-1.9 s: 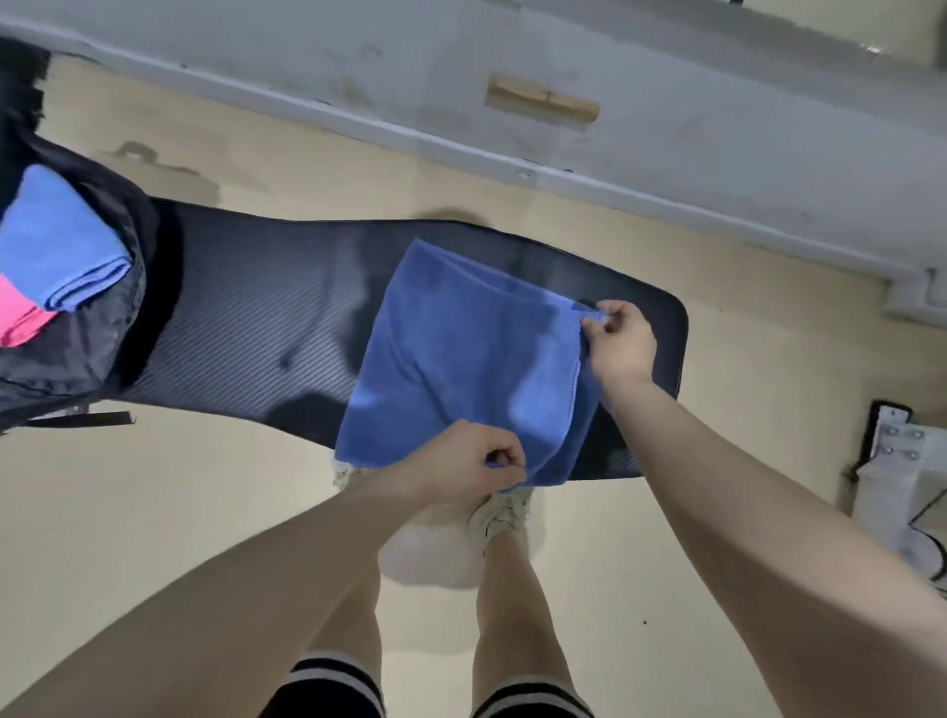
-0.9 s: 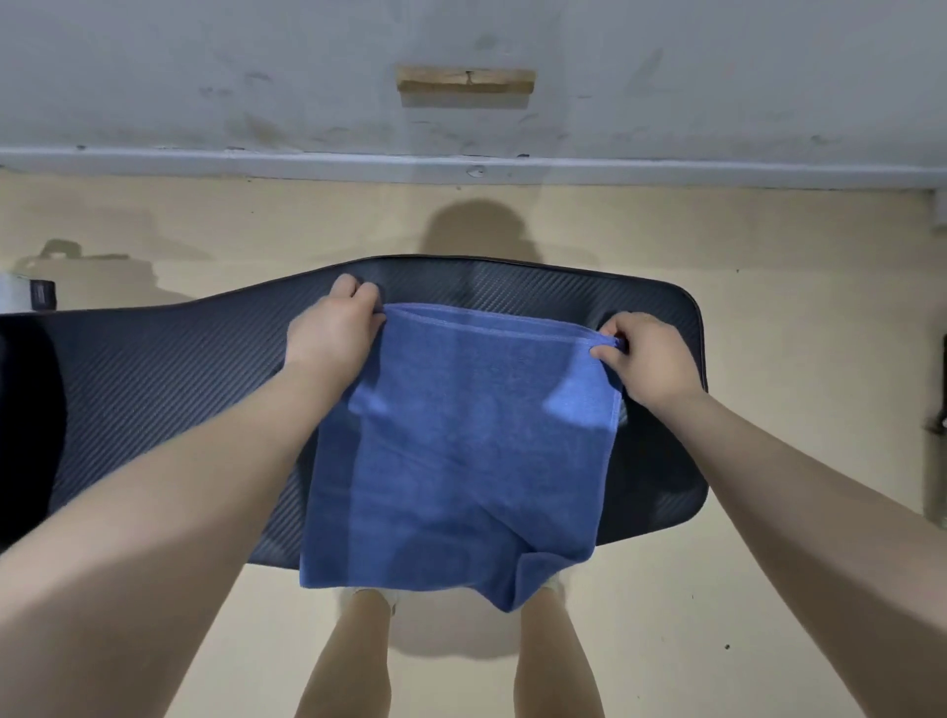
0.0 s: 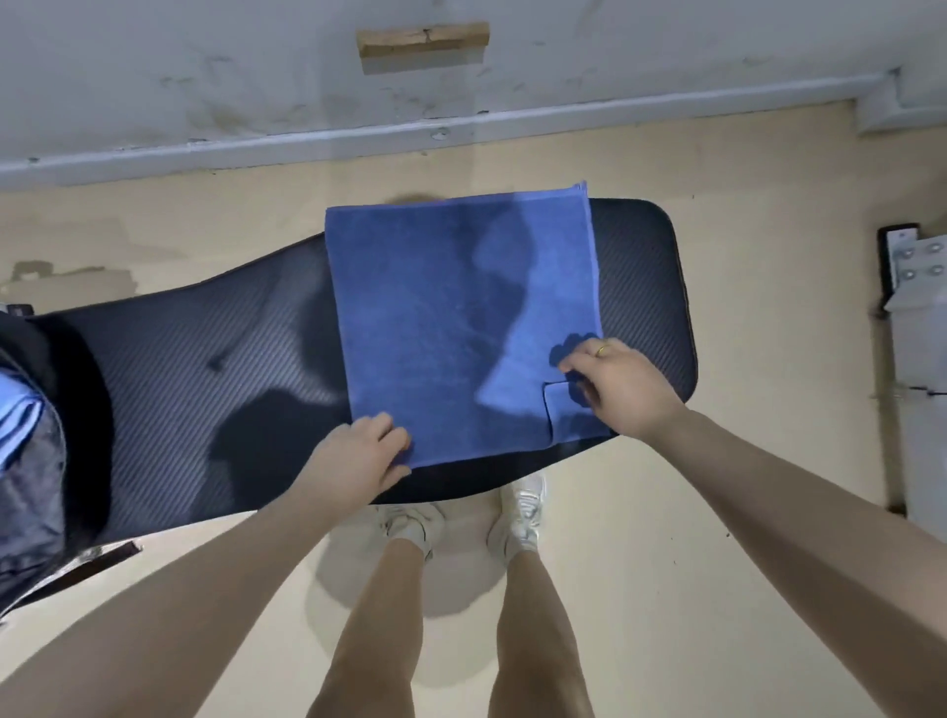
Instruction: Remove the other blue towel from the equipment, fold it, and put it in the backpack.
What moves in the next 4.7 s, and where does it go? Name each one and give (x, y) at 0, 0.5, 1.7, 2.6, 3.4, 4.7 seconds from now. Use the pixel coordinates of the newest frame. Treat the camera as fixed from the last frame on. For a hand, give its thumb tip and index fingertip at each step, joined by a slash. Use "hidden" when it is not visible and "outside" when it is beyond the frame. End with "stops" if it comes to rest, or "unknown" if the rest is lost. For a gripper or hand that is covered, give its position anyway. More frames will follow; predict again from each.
blue towel: (469, 323) (473, 334) (467, 344) (471, 380) (461, 341) (453, 335)
left hand: (390, 493)/(388, 466) (357, 454)/(355, 446) (361, 448)/(363, 468) (334, 468)/(342, 458) (317, 286)/(313, 290) (406, 340)/(360, 296)
right hand: (584, 379)/(560, 359) (592, 370)/(575, 358) (577, 423)/(586, 432) (627, 392)/(625, 382) (568, 252)/(589, 257) (424, 366)/(416, 316)

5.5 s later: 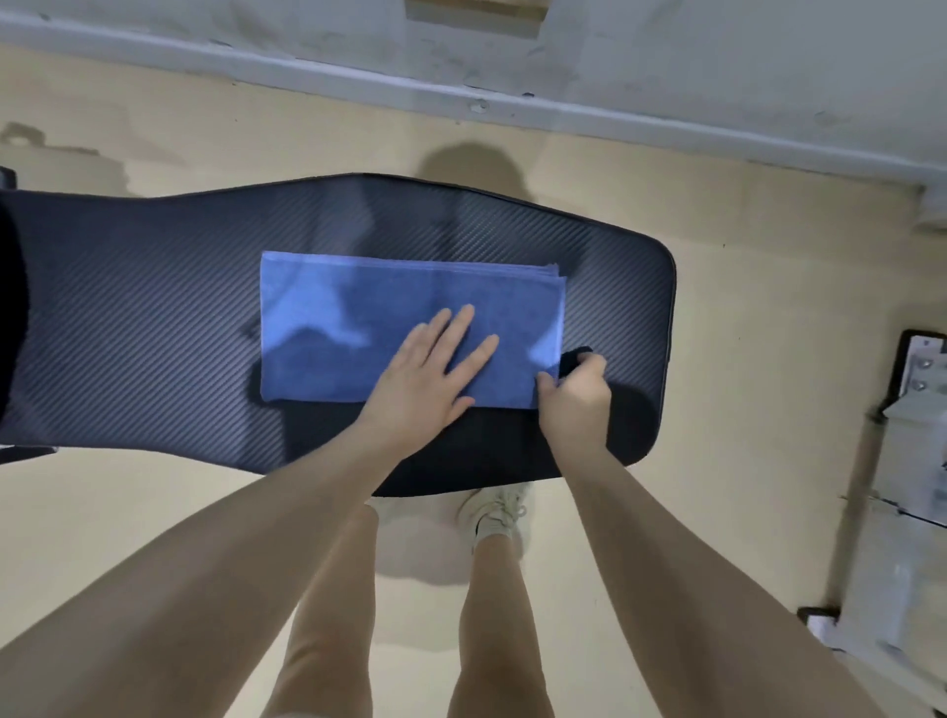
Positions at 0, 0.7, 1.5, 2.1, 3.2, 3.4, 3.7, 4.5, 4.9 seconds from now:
blue towel: (411, 329) (360, 313) (356, 323) (390, 312) (398, 325) (376, 359) (79, 482) outside outside
left hand: (458, 411)/(475, 339) (427, 323)/(431, 308) (303, 345)/(246, 312) (409, 353)/(383, 284) (421, 425)/(367, 337) (395, 442)/(346, 340) (120, 456)/(63, 401) outside outside
right hand: (549, 373)/(575, 359) (408, 368)/(436, 296) (400, 421)/(407, 313) (419, 352)/(429, 276) (421, 365)/(406, 330) (405, 388)/(408, 360) (117, 411)/(122, 424) outside outside

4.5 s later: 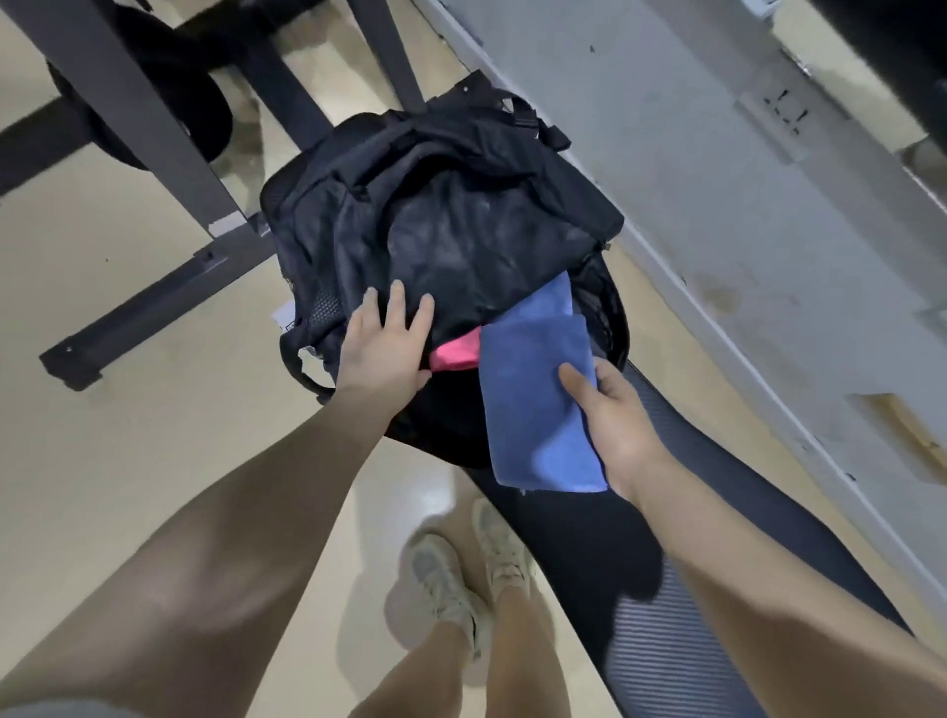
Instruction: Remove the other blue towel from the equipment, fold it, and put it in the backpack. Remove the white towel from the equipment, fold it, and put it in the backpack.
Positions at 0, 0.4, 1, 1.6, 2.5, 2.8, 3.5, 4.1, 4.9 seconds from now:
blue towel: (539, 403) (494, 388) (451, 354) (443, 367) (453, 376) stops
black backpack: (444, 259) (448, 260) (451, 264) (451, 260) (475, 255) stops
left hand: (421, 362)/(420, 289) (394, 315)/(398, 287) (403, 322)/(409, 289) (401, 346)/(407, 307) unknown
right hand: (557, 364)/(551, 370) (501, 344)/(511, 366) (464, 419)/(451, 376) (456, 393)/(450, 341) outside unknown

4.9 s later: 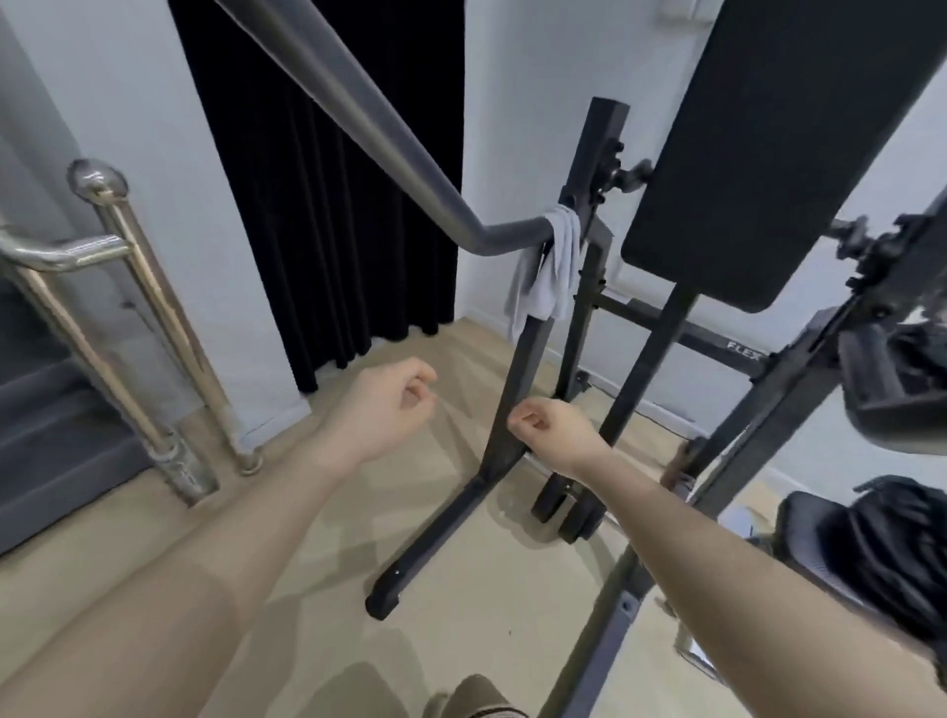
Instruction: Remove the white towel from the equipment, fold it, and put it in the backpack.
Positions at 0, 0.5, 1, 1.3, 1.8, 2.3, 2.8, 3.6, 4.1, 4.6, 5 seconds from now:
grayish-white towel: (547, 269) (547, 269) (546, 262) (546, 266) (611, 281) (578, 435) outside outside outside outside outside
left hand: (431, 390)/(439, 377) (555, 212)/(556, 204) (534, 227)/(524, 211) (531, 227)/(524, 212) (582, 237)/(586, 218) (551, 328)/(569, 316) (650, 678)/(665, 668) outside outside outside outside
right hand: (510, 415)/(505, 417) (568, 230)/(567, 234) (558, 220)/(560, 213) (570, 233)/(567, 228) (623, 250)/(611, 246) (557, 363)/(559, 361) (668, 645)/(669, 669) outside outside outside outside

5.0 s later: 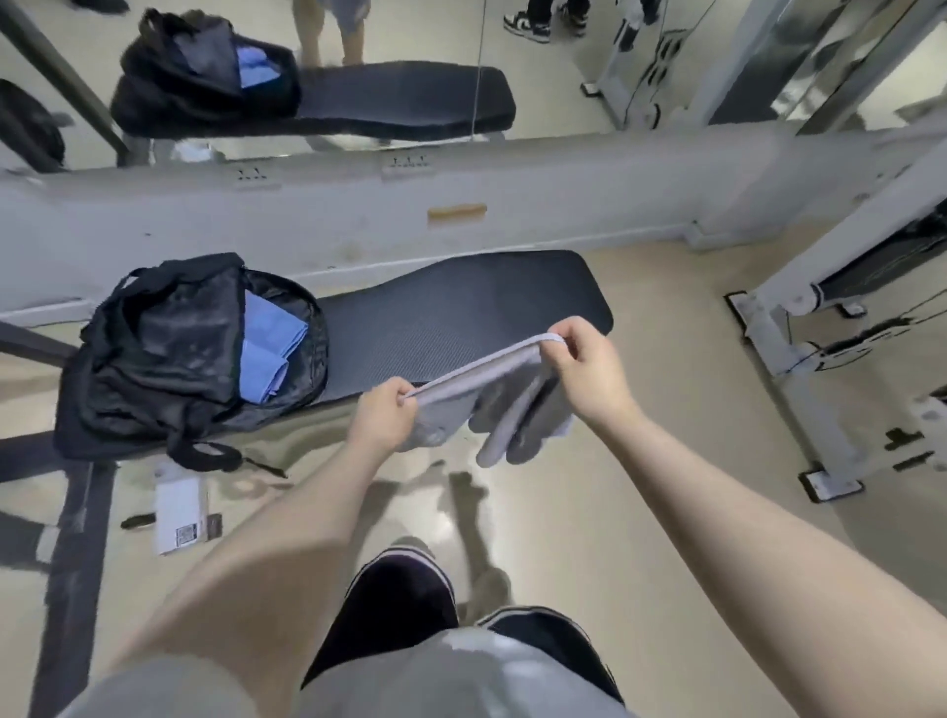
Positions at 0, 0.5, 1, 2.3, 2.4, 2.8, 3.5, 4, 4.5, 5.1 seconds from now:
grayish-white towel: (493, 397) (457, 319) (446, 302) (416, 315) (414, 315) (420, 307) (438, 295) (478, 269) (485, 296) (474, 302)
left hand: (403, 398)/(414, 400) (397, 289)/(399, 297) (401, 261)/(403, 262) (333, 345)/(332, 350) (329, 348)/(330, 357) (431, 325)/(434, 331) (551, 335)/(530, 327) (565, 285)/(563, 286) (583, 311)/(579, 316) (389, 339)/(374, 343)
right hand: (548, 337)/(543, 344) (511, 263)/(515, 270) (490, 239)/(495, 244) (364, 276)/(362, 279) (359, 276)/(347, 269) (493, 269)/(491, 274) (532, 277)/(536, 281) (560, 242)/(565, 241) (571, 259)/(571, 252) (408, 289)/(400, 294)

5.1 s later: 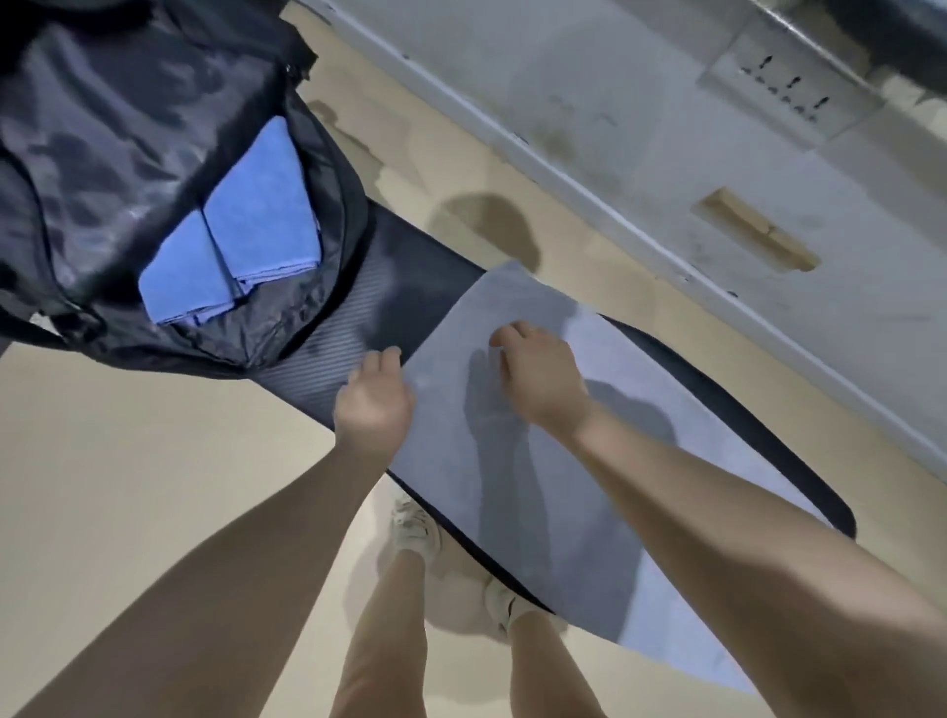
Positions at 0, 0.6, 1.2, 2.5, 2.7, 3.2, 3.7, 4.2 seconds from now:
grayish-white towel: (577, 489) (546, 463) (449, 405) (574, 496) (594, 528) (593, 523) (619, 500) (613, 487)
left hand: (408, 394)/(390, 372) (403, 391)/(378, 398) (293, 296)/(255, 310) (638, 555)/(610, 546) (629, 442)/(633, 430) (595, 398)/(587, 384) (591, 342)/(593, 342) (548, 411)/(546, 397)
right hand: (509, 353)/(497, 337) (454, 342)/(437, 342) (477, 158)/(491, 178) (709, 553)/(698, 557) (715, 547)/(707, 548) (721, 539)/(728, 545) (766, 469)/(786, 475) (716, 569)/(723, 561)

